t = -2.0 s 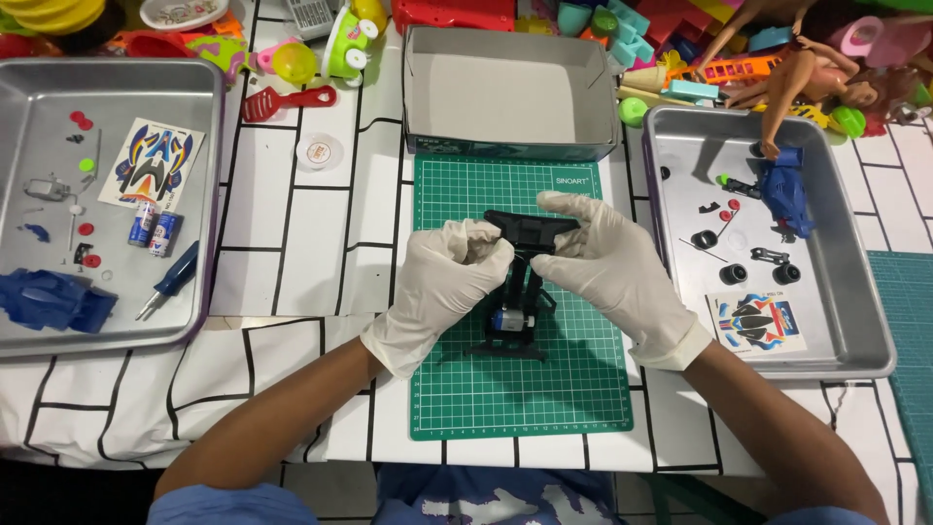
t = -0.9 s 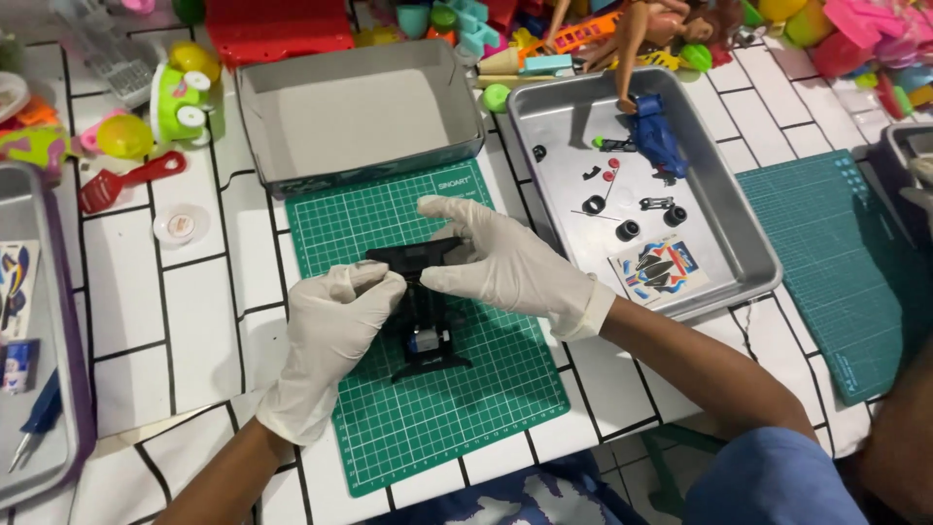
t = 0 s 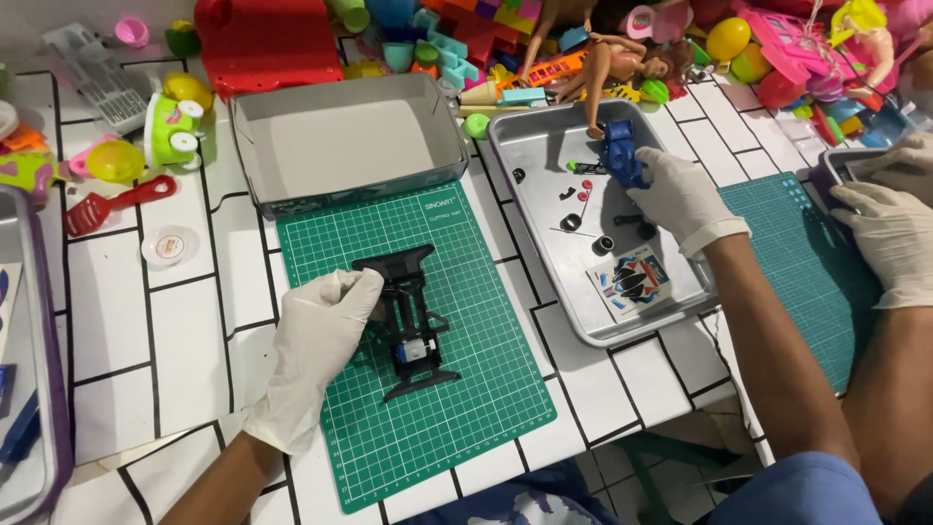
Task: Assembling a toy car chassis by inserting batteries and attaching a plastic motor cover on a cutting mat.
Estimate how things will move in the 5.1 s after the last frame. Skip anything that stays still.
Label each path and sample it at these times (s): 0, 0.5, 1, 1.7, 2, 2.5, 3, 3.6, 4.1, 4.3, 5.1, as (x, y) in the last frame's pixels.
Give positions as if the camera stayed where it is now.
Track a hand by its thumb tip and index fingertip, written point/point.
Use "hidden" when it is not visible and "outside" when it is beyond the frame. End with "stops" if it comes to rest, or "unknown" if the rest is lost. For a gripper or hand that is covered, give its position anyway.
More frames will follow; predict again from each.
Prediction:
black plastic gear cover: (589, 168) (589, 168) (591, 176) (558, 245) (553, 243) (563, 259) (558, 250) (578, 258) (578, 241) (584, 238) (574, 248)
left hand: (376, 281)/(376, 285) (380, 279)/(386, 297) (381, 278)/(388, 302) (386, 277)/(392, 293) stops
right hand: (628, 195)/(635, 155) (617, 188)/(630, 152) (605, 177)/(604, 167) (583, 242)/(568, 229) (566, 246)/(548, 238) (595, 241)/(584, 233) (571, 258)/(563, 242) (583, 270)/(572, 256) (588, 249)/(578, 228) (591, 248)/(585, 228) (590, 260)/(571, 235)

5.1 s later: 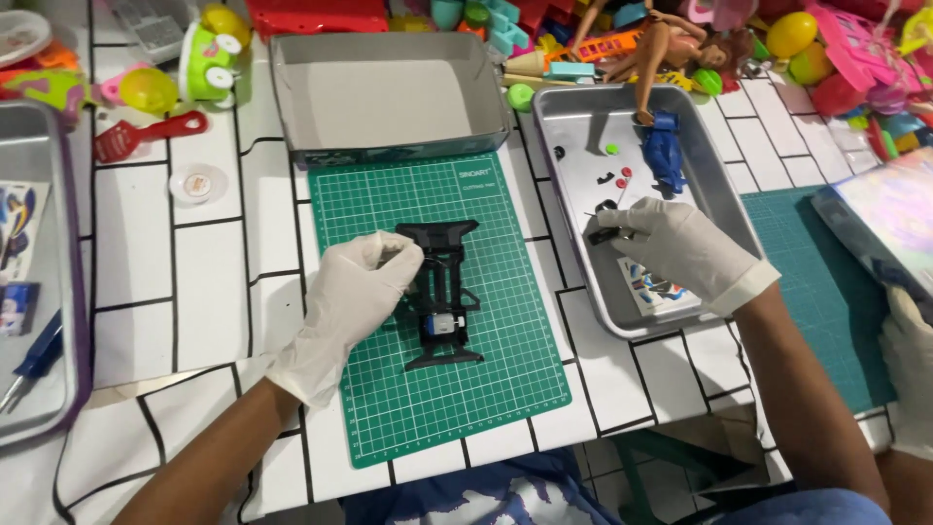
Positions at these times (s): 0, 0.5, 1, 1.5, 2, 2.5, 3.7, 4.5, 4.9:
black toy car chassis: (439, 293) (440, 290) (440, 291) (444, 295) (443, 299) (446, 304) (456, 304) (445, 300) (417, 261)
black plastic gear cover: (602, 235) (598, 240) (619, 204) (444, 248) (430, 262) (432, 261) hidden hidden hidden
left hand: (417, 255)/(421, 261) (409, 256)/(413, 270) (410, 256)/(414, 269) (412, 245)/(421, 270) (418, 247)/(424, 267) (426, 256)/(422, 271) (436, 269)/(440, 280) (429, 259)/(433, 277) (385, 228)/(394, 245)
right hand: (618, 248)/(600, 221) (600, 252)/(616, 249) (624, 227)/(622, 194) (465, 259)/(452, 235) (459, 263)/(441, 250) (468, 223)/(462, 206) (467, 276)/(470, 268) (461, 266)/(454, 264) (453, 292)/(466, 236)

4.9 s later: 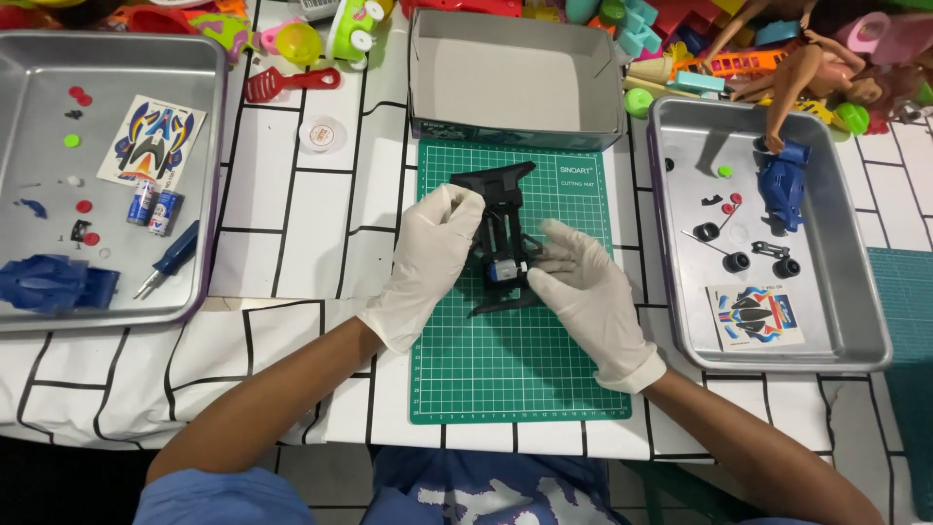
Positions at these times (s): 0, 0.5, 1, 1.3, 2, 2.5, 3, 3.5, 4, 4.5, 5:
black toy car chassis: (500, 239) (498, 226) (509, 215) (505, 223) (515, 249) (523, 259) stops
black toy wheel: (736, 261) (736, 261) (736, 261) (736, 261) (736, 261) (736, 261) (736, 261) (736, 261) (736, 261) (735, 272) (710, 234)
left hand: (479, 199)/(483, 218) (476, 190)/(474, 189) (477, 209)/(468, 199) (476, 215)/(462, 166) (488, 271)/(495, 173) (488, 288)/(506, 204) (483, 271)/(496, 195) (477, 268)/(491, 200) (475, 265)/(489, 199) (481, 254)/(487, 195) (527, 234)/(525, 235)
right hand: (532, 275)/(554, 223) (496, 318)/(559, 220) (530, 277)/(563, 201) (538, 287)/(558, 222) (733, 273)/(732, 253) (775, 269)/(768, 247) (756, 253)/(751, 234) (720, 224)/(713, 212) (800, 248)/(787, 234) (723, 276)/(710, 274) (722, 238)/(719, 237)

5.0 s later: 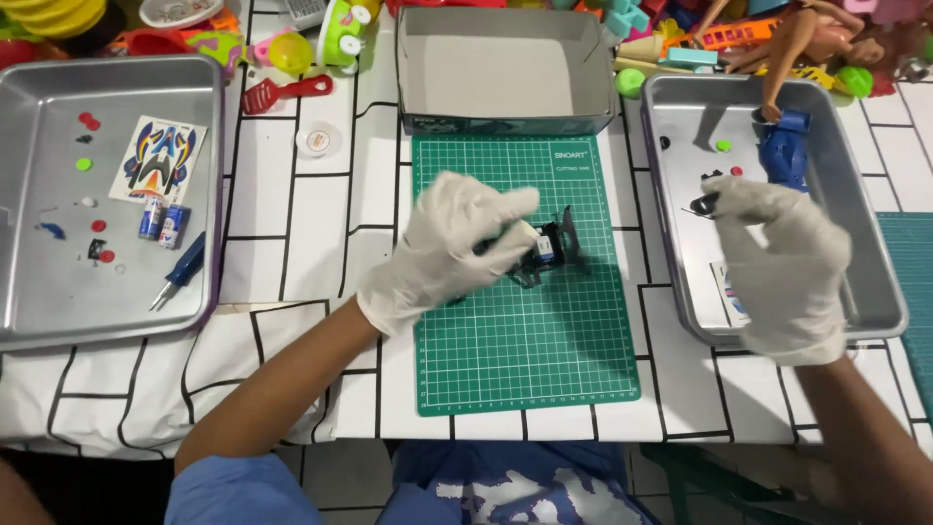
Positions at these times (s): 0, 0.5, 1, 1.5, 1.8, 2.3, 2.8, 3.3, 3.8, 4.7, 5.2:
black toy wheel: (707, 203) (549, 223) (514, 223) (521, 241) (533, 251) (539, 246) (537, 243) (540, 261) (557, 284) (583, 319) (573, 318)
thin metal axle: hidden hidden hidden hidden hidden (538, 271) (532, 271) hidden hidden (571, 281) (563, 281)
left hand: (522, 215)/(520, 218) (538, 230)/(552, 222) (521, 219)/(533, 217) (517, 229)/(521, 235) (516, 255)/(519, 235) (540, 254)/(528, 256) (546, 241)/(542, 246) (551, 253)/(535, 255) (524, 231)/(502, 241) (542, 287)/(512, 209) (543, 293)/(513, 211)
right hand: (722, 208)/(718, 206) (554, 239)/(543, 235) (561, 253)/(546, 235) (545, 276)/(532, 266) (561, 284)/(547, 267) (561, 287)/(546, 264) (555, 289)/(540, 267) (560, 290)/(550, 261) (557, 262)/(583, 206) (589, 328)/(572, 316) (580, 325)/(567, 315)

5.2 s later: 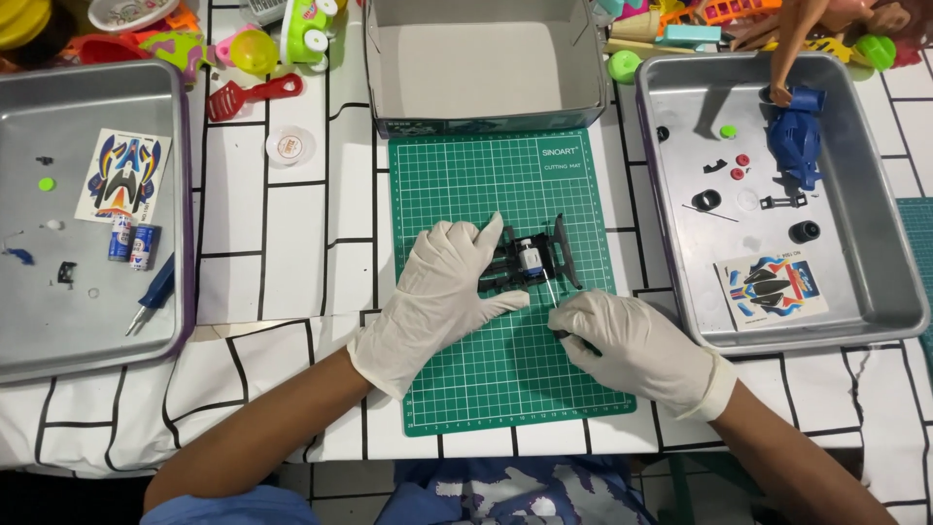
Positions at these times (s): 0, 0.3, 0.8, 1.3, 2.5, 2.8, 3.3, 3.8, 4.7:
black toy car chassis: (507, 265) (506, 267) (509, 267) (501, 267) (484, 268) (483, 269) (477, 264) (499, 260) (509, 279)
black toy wheel: (561, 330) (557, 325) (551, 316) (544, 308) hidden hidden (524, 326) (528, 323) (534, 320)
thin metal axle: (551, 290) (548, 271) (543, 270) (539, 281) hidden hidden hidden (528, 302) (533, 281)
small green gear: (729, 131) (729, 131) (729, 131) (722, 135) (575, 217) (523, 246) (524, 251) (525, 257) (534, 256)
left hand: (530, 305)/(495, 218) (529, 304)/(493, 221) (525, 309)/(496, 221) (502, 295)/(491, 224) (534, 324)/(510, 292) (529, 320)/(519, 312) (532, 333)/(517, 314) (529, 297)/(493, 296) (506, 271)/(522, 253)
right hand: (569, 336)/(555, 326) (560, 327)/(548, 307) (549, 332)/(539, 285) (738, 147)/(736, 135) (645, 172)/(635, 159) (533, 241)/(522, 230) (526, 250)/(535, 265) (554, 305)/(535, 288) (541, 327)/(529, 306)

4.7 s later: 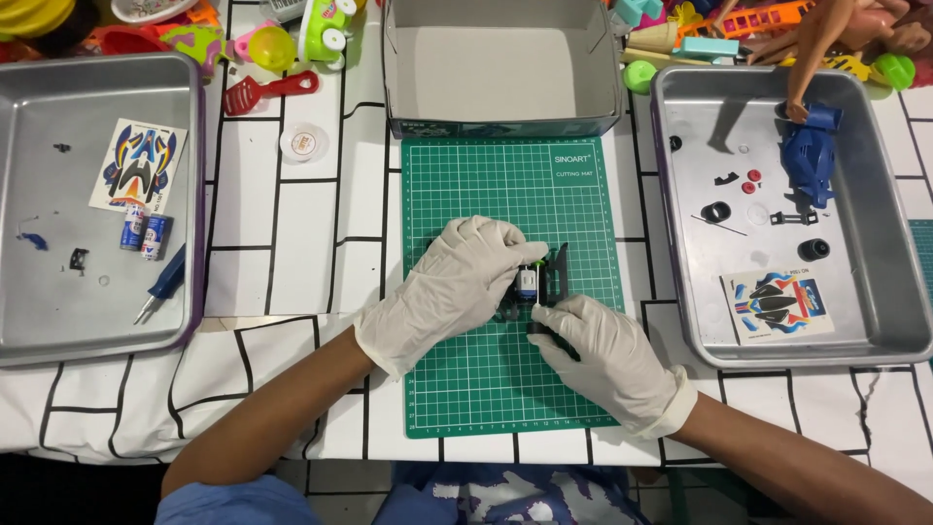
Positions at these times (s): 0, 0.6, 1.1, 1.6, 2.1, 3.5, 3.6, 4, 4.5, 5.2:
black toy car chassis: (515, 284) (510, 271) (509, 269) (506, 269) (506, 267) (508, 264) (503, 266) (506, 273) (513, 293) (521, 295)
black toy wheel: (538, 327) (563, 295) (562, 289) (561, 286) (559, 283) (524, 296) (513, 298) hidden hidden hidden
black toy wheel: (813, 249) (813, 249) (813, 249) (813, 249) (813, 249) hidden hidden hidden hidden (565, 267)
thin metal axle: (538, 287) (543, 265) (546, 269) (542, 263) (542, 260) (533, 266) (526, 273) (532, 281) (540, 293) (543, 297)
small green gear: (541, 262) (520, 244) hidden hidden hidden (544, 252) (542, 259) (545, 262) (547, 285) (549, 281)
left hand: (512, 276)/(529, 259) (529, 296)/(520, 240) (523, 298)/(524, 238) (521, 302)/(517, 245) (520, 300)/(515, 244) (510, 296)/(525, 228) (501, 300)/(524, 232) (517, 321)/(531, 234) (523, 326)/(545, 249) (529, 329)/(553, 255)
right hand: (544, 334)/(533, 313) (563, 307)/(560, 285) (557, 303)/(566, 284) (553, 298)/(569, 288) (558, 297)/(567, 296) (718, 216)/(714, 186) (740, 209)/(735, 176) (804, 250)/(800, 234) (633, 257)/(627, 230) (568, 268)/(567, 267)

